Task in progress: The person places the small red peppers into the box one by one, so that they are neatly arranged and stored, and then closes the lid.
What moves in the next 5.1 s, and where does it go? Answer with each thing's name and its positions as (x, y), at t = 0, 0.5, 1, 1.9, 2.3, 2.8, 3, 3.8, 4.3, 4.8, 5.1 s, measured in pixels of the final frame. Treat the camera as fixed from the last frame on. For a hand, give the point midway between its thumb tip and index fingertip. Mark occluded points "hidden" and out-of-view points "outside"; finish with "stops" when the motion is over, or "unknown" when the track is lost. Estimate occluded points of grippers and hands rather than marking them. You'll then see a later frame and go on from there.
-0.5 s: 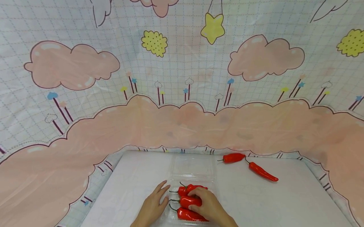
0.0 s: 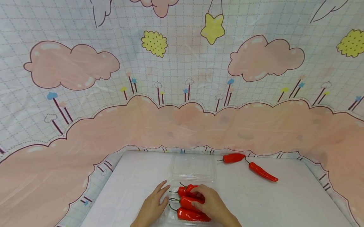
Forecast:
right hand: (187, 199) (196, 190) (207, 184) (223, 175) (230, 172) (239, 170) (242, 170) (254, 171) (255, 169) (258, 166) (259, 166)

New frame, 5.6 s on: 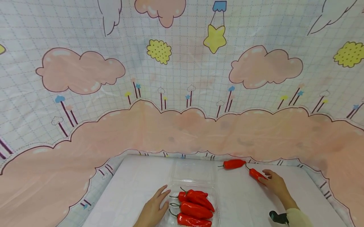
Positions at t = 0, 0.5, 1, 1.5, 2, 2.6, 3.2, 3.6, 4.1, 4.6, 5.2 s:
long red pepper: (262, 178) (262, 177) (262, 178) (263, 180) (262, 179) (259, 176) (255, 174) (251, 176) (245, 178) (240, 181) (231, 188)
right hand: (257, 174) (256, 177) (257, 179) (259, 181) (258, 179) (256, 176) (250, 175) (245, 176) (240, 178) (234, 182) (225, 189)

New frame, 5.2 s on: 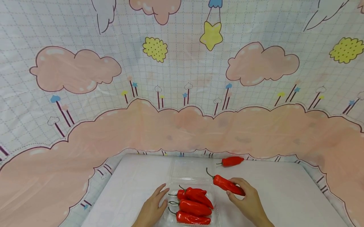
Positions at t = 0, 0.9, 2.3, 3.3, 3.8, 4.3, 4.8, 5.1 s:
long red pepper: (229, 185) (213, 198) (195, 211) (193, 217) stops
right hand: (223, 186) (207, 198) (189, 213) (188, 217) (192, 205) (199, 194) (207, 183) (213, 178)

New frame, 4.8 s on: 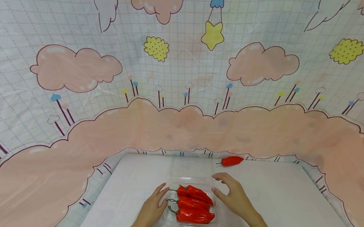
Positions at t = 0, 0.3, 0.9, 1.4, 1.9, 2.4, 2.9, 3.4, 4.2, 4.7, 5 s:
right hand: (208, 183) (213, 177) (220, 171) (223, 169) (225, 168) (227, 164) (225, 161) (227, 161) (226, 162) (225, 163) (225, 165)

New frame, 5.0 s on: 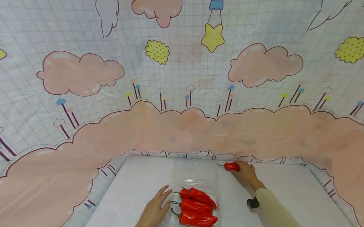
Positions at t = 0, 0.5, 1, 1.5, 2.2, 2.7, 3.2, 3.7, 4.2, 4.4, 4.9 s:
small red pepper: (233, 166) (236, 165) (239, 165) (239, 168) (240, 170) (238, 172) (235, 174) (231, 178) (224, 183) (222, 185) (216, 186)
right hand: (229, 167) (232, 167) (235, 166) (234, 169) (234, 169) (232, 171) (228, 173) (223, 178) (217, 183) (214, 185) (209, 186)

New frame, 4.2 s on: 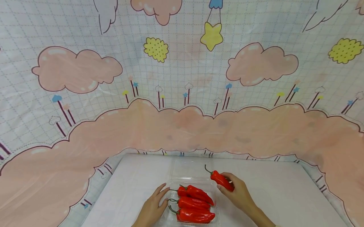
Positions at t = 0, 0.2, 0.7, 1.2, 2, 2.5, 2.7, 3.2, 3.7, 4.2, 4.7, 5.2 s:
small red pepper: (222, 180) (219, 182) (214, 183) (208, 185) (198, 193) (195, 194) (195, 194) (196, 196) (197, 198) stops
right hand: (215, 180) (212, 182) (206, 184) (201, 184) (193, 192) (189, 195) (188, 196) (192, 194) (199, 185) (206, 179) (211, 172) (213, 170)

